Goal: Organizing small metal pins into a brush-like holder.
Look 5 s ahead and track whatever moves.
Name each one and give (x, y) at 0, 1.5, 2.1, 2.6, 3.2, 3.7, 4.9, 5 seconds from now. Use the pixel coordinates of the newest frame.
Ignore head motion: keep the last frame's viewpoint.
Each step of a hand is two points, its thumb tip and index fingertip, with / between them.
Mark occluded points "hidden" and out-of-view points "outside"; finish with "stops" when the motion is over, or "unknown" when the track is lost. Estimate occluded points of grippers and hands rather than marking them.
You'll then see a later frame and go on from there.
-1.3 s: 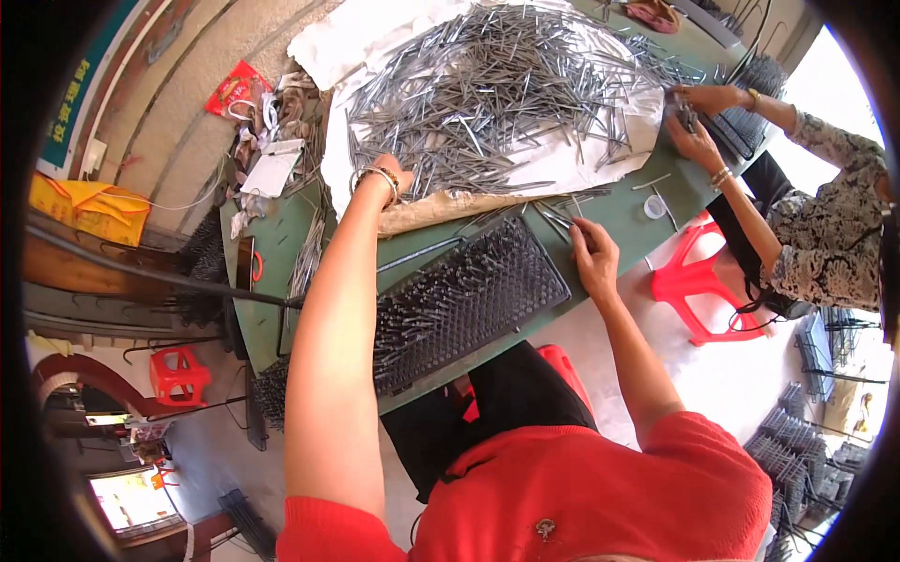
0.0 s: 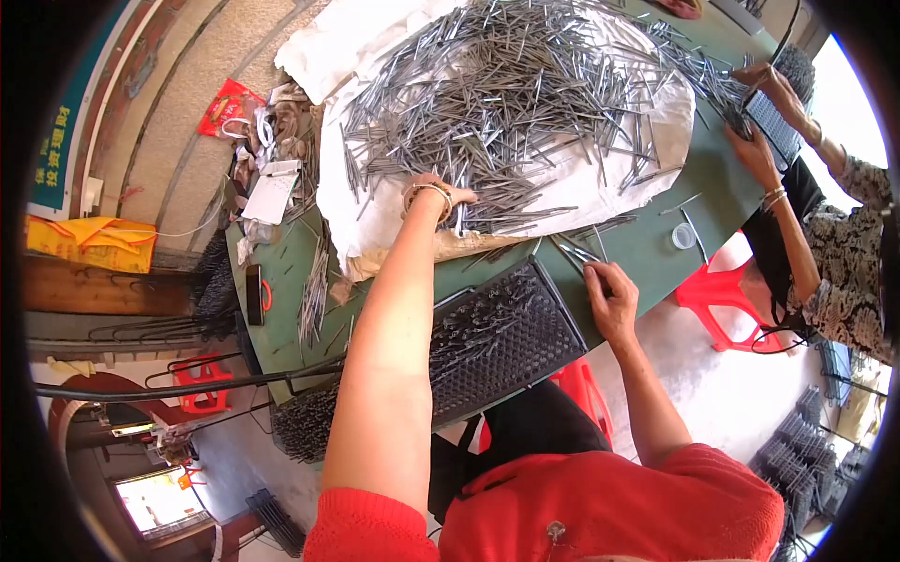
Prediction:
bundle of metal pins: hidden (428, 173) (398, 152) (423, 145) (397, 91) (441, 141) (493, 354) (503, 377)
left hand: (475, 201)/(429, 190) (432, 197)/(413, 195) (421, 151)/(398, 152) (439, 148)/(418, 144) (435, 74)/(425, 73) (470, 119)/(455, 117) (515, 349)/(526, 334) (525, 382)/(534, 364)

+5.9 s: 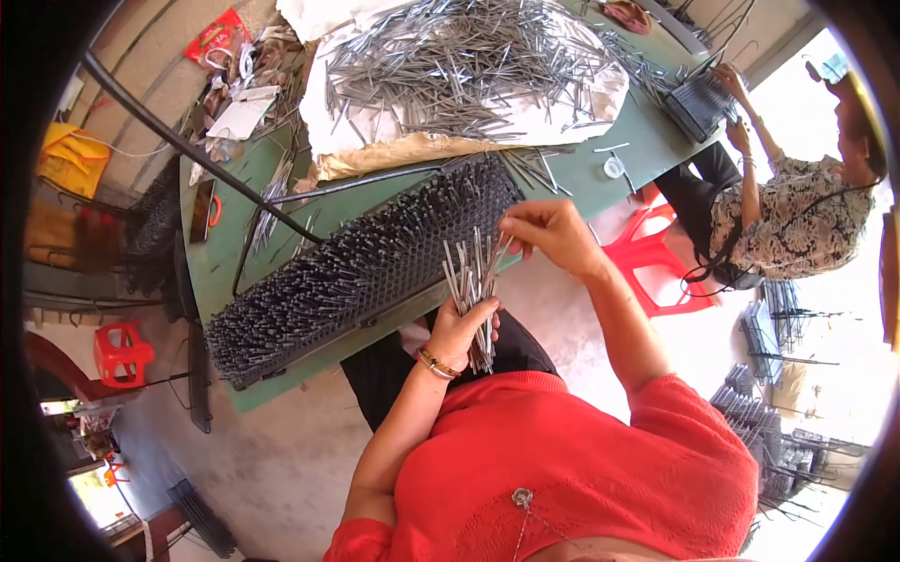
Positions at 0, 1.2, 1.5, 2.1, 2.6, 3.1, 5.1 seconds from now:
few metal pins: hidden hidden hidden hidden hidden (498, 230) (500, 180)
left hand: (494, 302)/(491, 297) (488, 299)/(491, 281) (482, 296)/(487, 286) (483, 298)/(488, 287) (482, 298)/(486, 292) (494, 296)/(496, 283) (495, 291)/(498, 271)
right hand: (506, 224)/(502, 229) (495, 169)/(488, 159) (491, 172)/(484, 164) (490, 180)/(485, 168) (493, 187)/(495, 179) (502, 202)/(497, 207) (507, 171)/(504, 154)

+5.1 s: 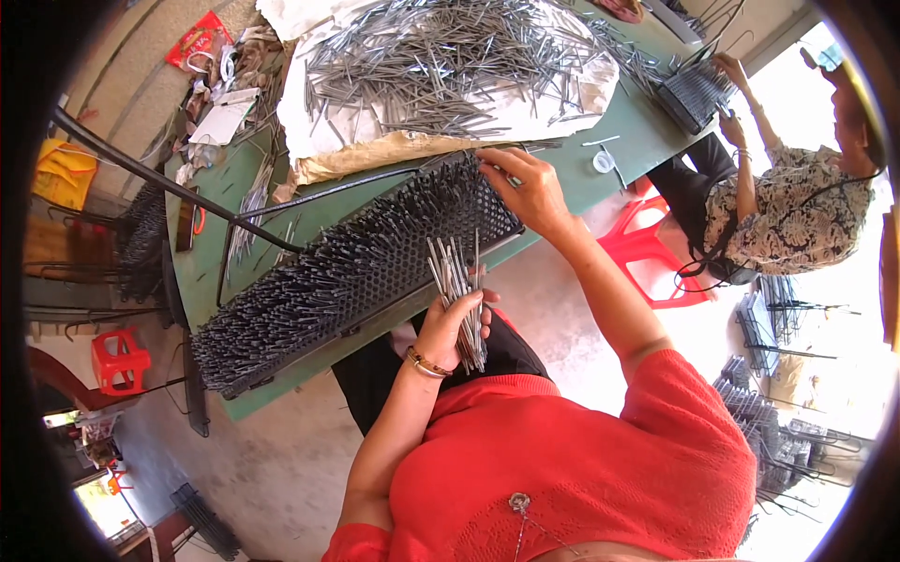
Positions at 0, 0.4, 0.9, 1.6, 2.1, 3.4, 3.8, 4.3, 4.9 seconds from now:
few metal pins: hidden hidden (488, 204) (495, 179) (471, 183) (498, 165) (490, 171) hidden hidden
right hand: (488, 170)/(485, 153) (483, 201)/(484, 191) (497, 186)/(496, 186) (482, 175)/(481, 161) (477, 189)/(469, 172) (508, 154)/(505, 149) (501, 161)/(497, 151) (495, 178)/(491, 167) (494, 183)/(494, 173)

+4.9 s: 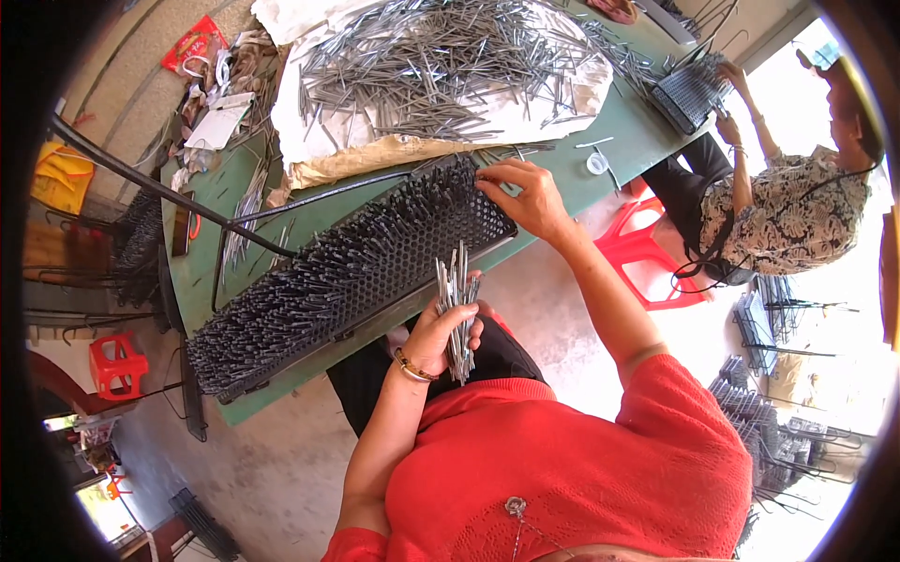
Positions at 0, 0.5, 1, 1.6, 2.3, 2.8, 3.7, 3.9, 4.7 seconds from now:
bundle of metal pins: (457, 312) (450, 305) (437, 324) (428, 330) (426, 331) (411, 336) (399, 356) (395, 360) (386, 361)
few metal pins: hidden hidden (436, 229) (397, 218) (400, 232) hidden hidden hidden hidden
few metal pins: hidden hidden hidden hidden hidden hidden (378, 282) (351, 275) (340, 283)
left hand: (474, 307)/(477, 276) (468, 304)/(470, 268) (454, 318)/(460, 293) (440, 315)/(449, 297) (440, 319)/(447, 300) (424, 325)/(431, 302) (415, 350)/(429, 325) (407, 350)/(416, 325) (397, 347)/(402, 324)
right hand: (485, 186)/(485, 175) (476, 206)/(475, 195) (448, 200)/(441, 201) (403, 210)/(397, 201) (408, 235)/(405, 224) (405, 253)/(403, 228) (375, 253)/(377, 253) (349, 261)/(352, 246) (348, 287)/(340, 275)

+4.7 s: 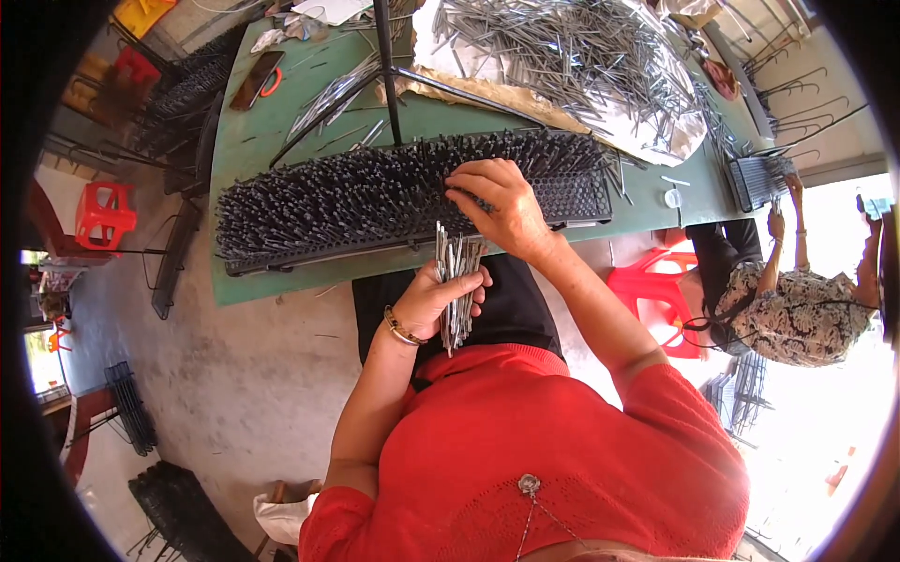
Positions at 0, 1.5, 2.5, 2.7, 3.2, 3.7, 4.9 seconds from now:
bundle of metal pins: (456, 287) (453, 285) (456, 285) (455, 284) (455, 285) (459, 285) (484, 283)
few metal pins: hidden (488, 201) (484, 189) (483, 189) (479, 183) hidden hidden
left hand: (477, 276)/(484, 256) (473, 265)/(479, 255) (476, 267)/(481, 256) (476, 266)/(482, 256) (477, 267)/(484, 257) (478, 265)/(486, 253) (510, 269)/(516, 259)
right hand: (458, 197)/(458, 182) (507, 167)/(503, 172) (492, 189)/(490, 176) (489, 192)/(486, 177) (483, 192)/(482, 174) (493, 190)/(491, 175) (545, 154)/(542, 151)

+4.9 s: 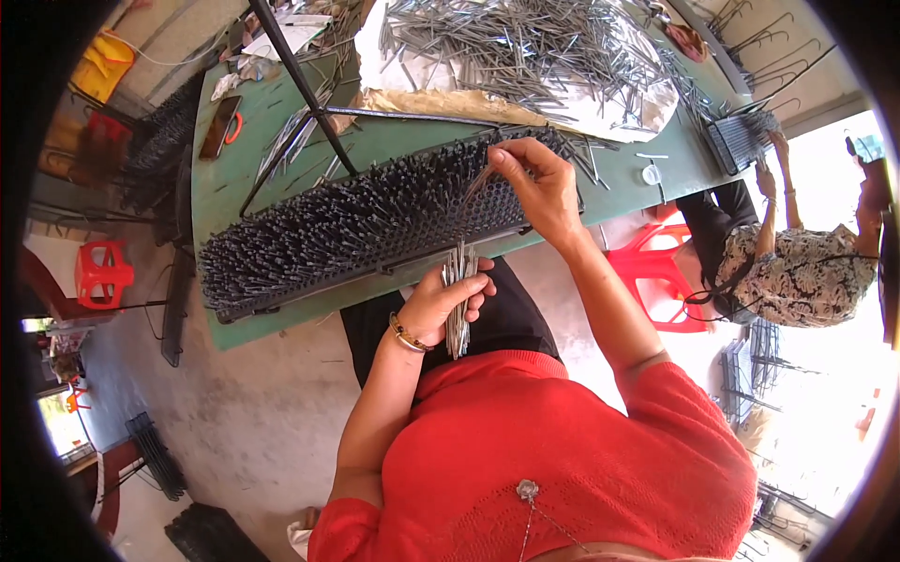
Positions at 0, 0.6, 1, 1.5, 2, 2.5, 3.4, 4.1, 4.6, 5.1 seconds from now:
bundle of metal pins: (458, 298) (449, 293) (447, 291) (449, 299) (450, 300) (451, 300) (454, 300) (459, 299) (466, 295) (480, 292)
few metal pins: (477, 184) (469, 238) (473, 231) (469, 182) (465, 186) (460, 187) (453, 190) (464, 180) hidden hidden
left hand: (481, 280)/(488, 268) (455, 263)/(464, 262) (461, 264)/(468, 261) (466, 273)/(472, 267) (468, 276)/(473, 267) (468, 277)/(473, 268) (473, 277)/(478, 268) (472, 277)/(479, 266) (487, 276)/(494, 262) (499, 270)/(507, 258)
right hand: (496, 158)/(494, 155) (472, 202)/(471, 205) (479, 198)/(479, 201) (476, 171)/(477, 162) (472, 184)/(468, 171) (471, 183)/(465, 174) (461, 196)/(451, 178) (473, 187)/(468, 169) (468, 246)/(468, 245) (528, 160)/(519, 161)

